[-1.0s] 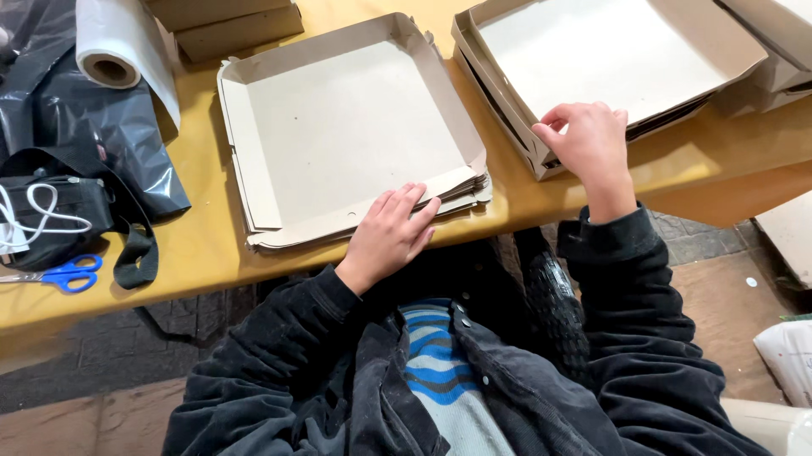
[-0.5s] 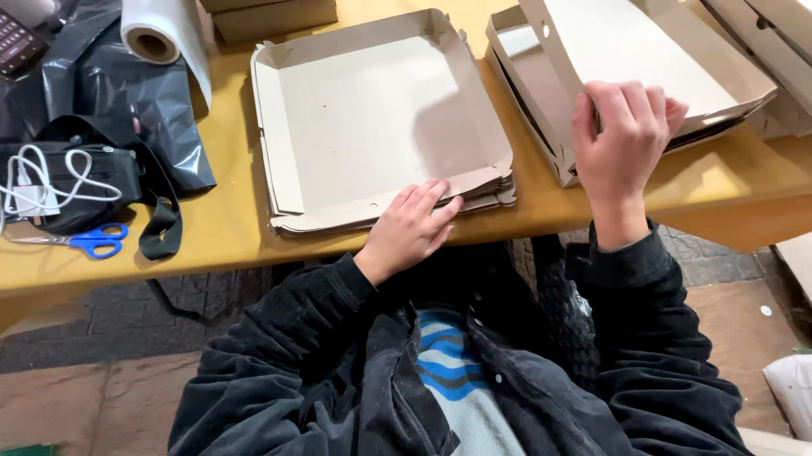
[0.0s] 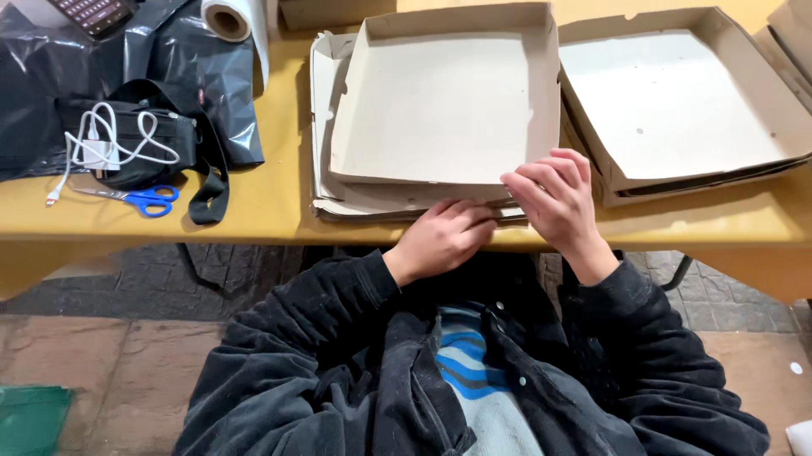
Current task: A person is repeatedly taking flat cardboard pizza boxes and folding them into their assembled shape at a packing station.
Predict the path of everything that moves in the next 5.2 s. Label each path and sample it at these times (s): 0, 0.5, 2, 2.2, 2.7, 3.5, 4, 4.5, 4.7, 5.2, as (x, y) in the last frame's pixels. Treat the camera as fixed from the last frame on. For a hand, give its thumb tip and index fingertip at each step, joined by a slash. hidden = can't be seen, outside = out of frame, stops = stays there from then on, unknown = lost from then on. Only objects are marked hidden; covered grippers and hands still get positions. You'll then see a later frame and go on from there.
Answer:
open cardboard pizza box tray: (447, 99) (434, 114) (433, 120) (436, 117) (427, 119) (421, 123) (419, 124) (425, 123) stops
left hand: (489, 238)/(493, 224) (509, 192)/(510, 182) (527, 193)/(530, 173) (503, 192)/(504, 177) (332, 153)/(347, 164) (348, 176)/(353, 179) (352, 166)/(353, 168) (351, 79)/(351, 68) (349, 68)/(355, 40) (351, 63)/(355, 32)
right hand: (508, 179)/(507, 177) (523, 178)/(521, 165) (558, 178)/(559, 150) (565, 178)/(566, 150) (547, 158)/(545, 139) (352, 217)/(345, 191) (357, 226)/(356, 216) (384, 181)/(378, 170) (397, 146)/(387, 135) (386, 114)/(378, 108)

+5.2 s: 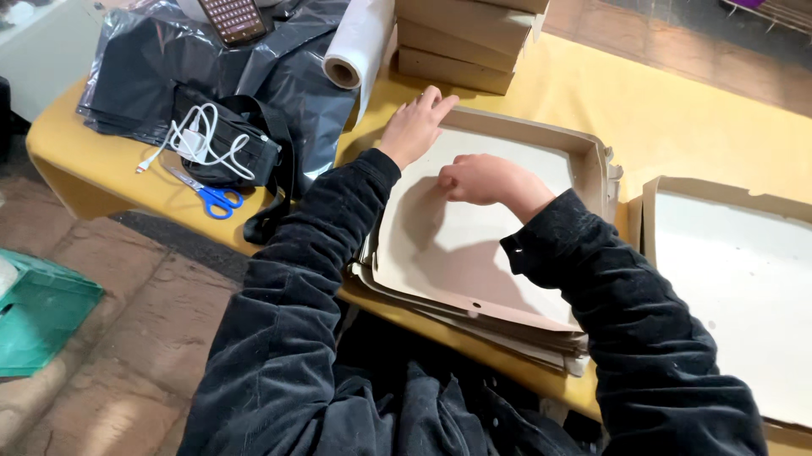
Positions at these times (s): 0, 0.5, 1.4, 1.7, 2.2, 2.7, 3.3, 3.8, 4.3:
left hand: (439, 130)/(453, 105) (442, 114)/(442, 112) (434, 106)/(431, 106) (443, 115)/(448, 107) (574, 140)/(577, 142) (598, 155)/(597, 157) (605, 157)/(601, 154) (612, 155)/(610, 155) (599, 163)/(599, 153)
right hand: (450, 196)/(446, 183) (445, 191)/(442, 179) (454, 181)/(452, 173) (486, 194)/(482, 191) (559, 216)/(556, 191) (548, 226)/(555, 198) (549, 229)/(558, 199) (549, 228)/(558, 202) (615, 161)/(622, 155)

